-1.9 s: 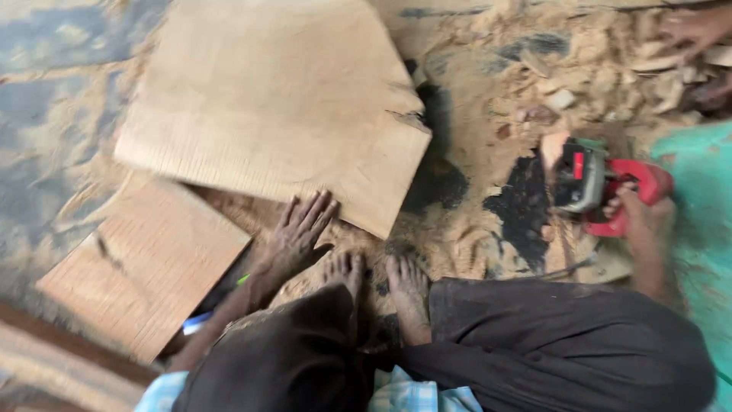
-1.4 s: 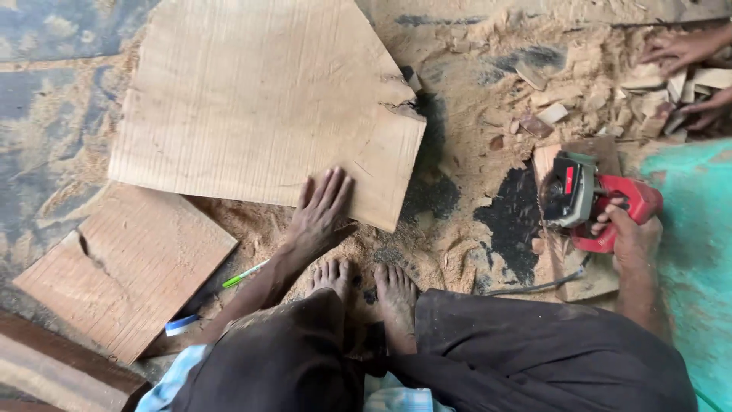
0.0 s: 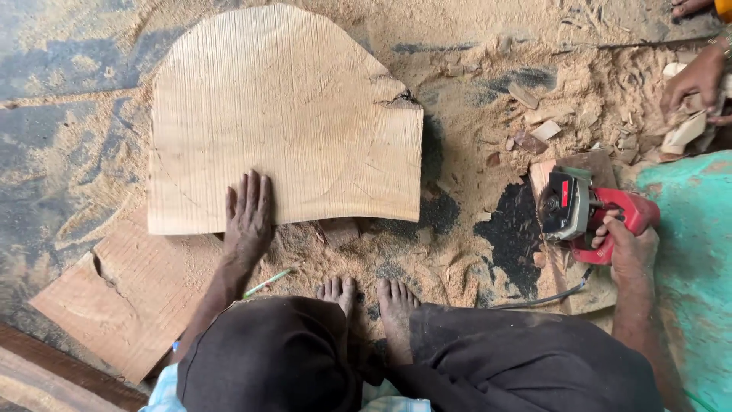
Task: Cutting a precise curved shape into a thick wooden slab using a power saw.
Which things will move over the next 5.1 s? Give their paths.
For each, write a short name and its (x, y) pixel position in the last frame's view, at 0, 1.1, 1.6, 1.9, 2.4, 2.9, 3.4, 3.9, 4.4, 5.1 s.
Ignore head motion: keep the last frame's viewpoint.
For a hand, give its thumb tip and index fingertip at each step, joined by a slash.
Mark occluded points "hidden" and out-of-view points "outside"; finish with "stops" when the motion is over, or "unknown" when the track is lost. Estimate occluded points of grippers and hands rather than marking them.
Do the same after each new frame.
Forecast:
large pale curved wooden slab: (286, 126) (253, 124) (295, 104) (317, 88) (291, 85) (291, 85) (322, 91) (341, 120) (348, 119) (366, 98)
red handheld circular saw: (595, 214) (605, 217) (627, 241) (625, 261) (619, 241) (603, 233) (618, 236) (587, 213) (592, 243) (551, 214)
short reddish-brown wooden block: (337, 230) (337, 230) (337, 230) (337, 230) (337, 230) (310, 236) (321, 240) stops
left hand: (266, 210)/(261, 175) (264, 193)/(228, 201) (211, 87)/(190, 103) (247, 34)/(229, 63) (203, 174)/(164, 168) (225, 199)/(250, 201) (227, 147)/(204, 150) (229, 178)/(203, 181) (217, 127)/(196, 125) (155, 173)/(158, 166)
right hand: (607, 217)/(612, 211) (621, 225)/(627, 218) (652, 258)/(657, 251) (626, 277)/(627, 264) (398, 325)/(400, 303) (619, 241)/(627, 236) (637, 251)/(643, 251) (396, 300)/(399, 285) (611, 250)/(614, 248) (586, 220)/(575, 213)

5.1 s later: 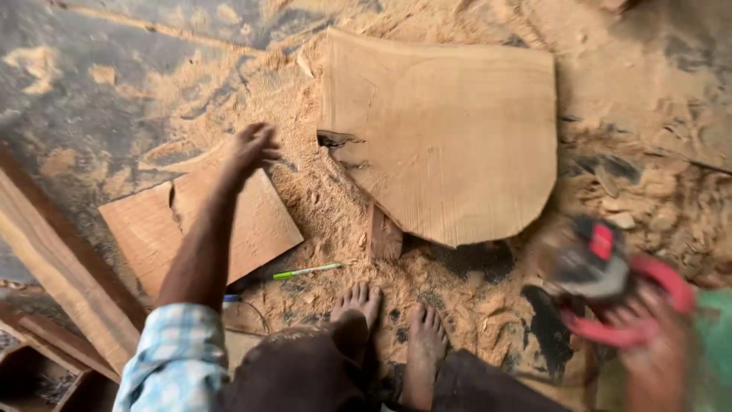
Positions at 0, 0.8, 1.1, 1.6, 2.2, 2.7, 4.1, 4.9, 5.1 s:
large pale curved wooden slab: (444, 135) (444, 135) (437, 114) (443, 122) (443, 120) (441, 122) (449, 125) (445, 116) (450, 115)
red handheld circular saw: (612, 280) (385, 173) (386, 172) (392, 187) (395, 187) (394, 184) (382, 163) (382, 165) (386, 160)
left hand: (269, 128)/(268, 124) (302, 69)/(288, 66) (316, 71)/(302, 68) (321, 98)/(311, 84) (322, 97)/(311, 81) (321, 99)/(309, 84) (322, 104)/(312, 88) (320, 97)/(311, 84) (320, 95)/(312, 78)
right hand: (649, 295)/(637, 286) (400, 172)/(406, 165) (399, 181)/(405, 174) (395, 196)/(399, 189) (399, 199)/(402, 191) (397, 196)/(403, 191) (388, 170)/(393, 168) (388, 173)/(394, 172) (391, 166)/(396, 164)

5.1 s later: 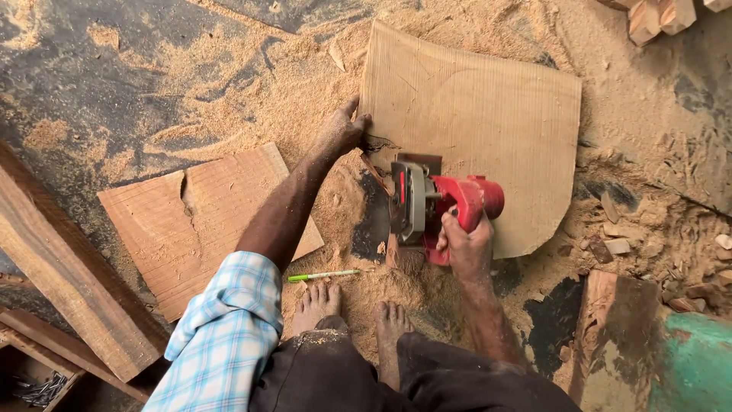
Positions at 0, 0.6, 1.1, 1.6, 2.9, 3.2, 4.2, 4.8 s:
large pale curved wooden slab: (472, 140) (468, 130) (469, 125) (464, 128) (478, 124) (465, 120) (476, 127) (476, 123)
red handheld circular saw: (443, 206) (440, 169) (442, 166) (434, 180) (470, 271) (453, 260) (451, 221) (452, 222)
left hand: (367, 115)/(358, 92) (368, 109)/(355, 90) (365, 108)/(352, 89) (361, 108)/(351, 88) (375, 139)/(348, 135) (366, 124)/(333, 114) (359, 109)/(319, 88) (364, 106)/(323, 82)
right hand: (448, 214)/(452, 212) (446, 176)/(449, 176) (445, 171)/(448, 172) (443, 185)/(444, 184) (485, 278)/(487, 267) (465, 266)/(468, 255) (450, 229)/(454, 227) (455, 230)/(458, 228)

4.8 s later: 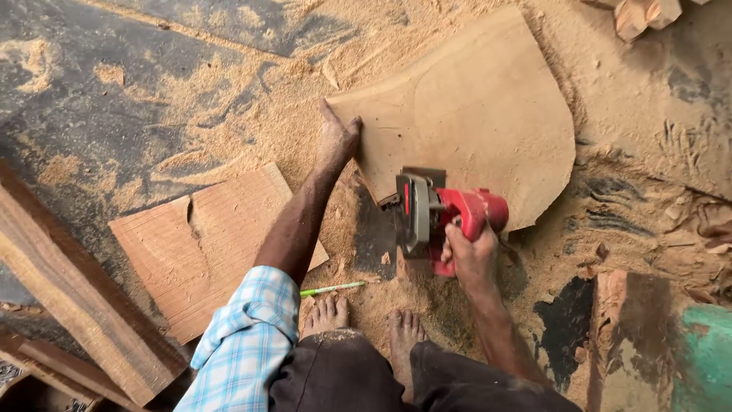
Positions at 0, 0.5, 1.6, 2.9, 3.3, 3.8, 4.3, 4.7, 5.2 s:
red handheld circular saw: (446, 217) (442, 208) (442, 193) (438, 205) (441, 191) (433, 175) (437, 173) (440, 163) (441, 174)
right hand: (450, 225)/(453, 223) (444, 213)/(448, 212) (445, 198)/(448, 197) (442, 214)/(444, 213) (445, 199)/(449, 195) (441, 181)/(443, 180) (443, 180)/(447, 178) (447, 166)/(451, 165) (448, 181)/(451, 179)

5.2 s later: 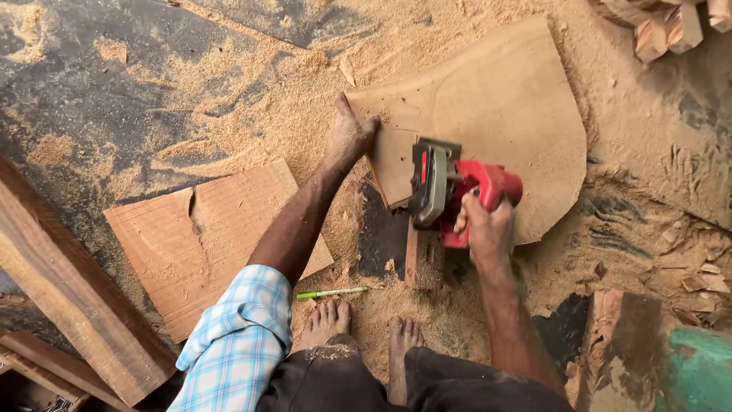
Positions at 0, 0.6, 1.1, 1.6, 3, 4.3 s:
large pale curved wooden slab: (483, 132) (478, 134) (479, 134) (493, 151) (445, 117) (442, 114)
red handheld circular saw: (461, 189) (459, 167) (467, 265) (574, 363) (502, 308) (485, 284)
left hand: (373, 117)/(333, 92) (374, 118)/(330, 94) (377, 110)/(340, 79) (386, 143)/(364, 151) (404, 212)/(374, 189) (411, 208)/(378, 188)
right hand: (468, 197)/(470, 195) (465, 172)/(469, 170) (488, 269)/(490, 258) (601, 387)/(605, 375) (509, 317)/(511, 304) (489, 289)/(492, 284)

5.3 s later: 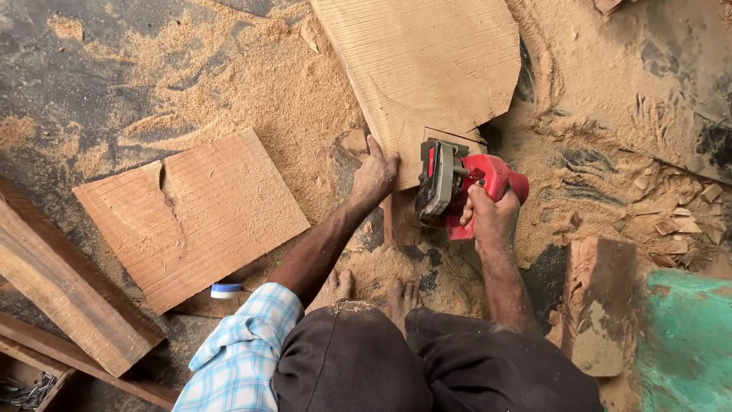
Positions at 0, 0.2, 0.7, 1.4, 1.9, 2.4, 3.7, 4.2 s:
large pale curved wooden slab: (423, 57) (415, 52) (421, 56) (416, 46) (419, 53) (421, 48) (422, 69) (421, 80)
red handheld circular saw: (469, 187) (468, 183) (465, 173) (468, 184) (464, 156) (469, 170) (536, 254) (541, 264)
left hand: (396, 154)/(362, 138) (394, 153)/(362, 139) (395, 152)/(366, 139) (400, 149)/(369, 134) (399, 149)/(368, 136) (404, 149)/(371, 133) (395, 164)/(390, 174) (366, 125)/(373, 105)
right hand: (473, 187)/(476, 184) (472, 187)/(475, 183) (473, 174)/(476, 170) (477, 185)/(479, 174) (476, 153)/(479, 152) (479, 171)/(483, 165) (561, 262)/(563, 252) (568, 274)/(571, 263)

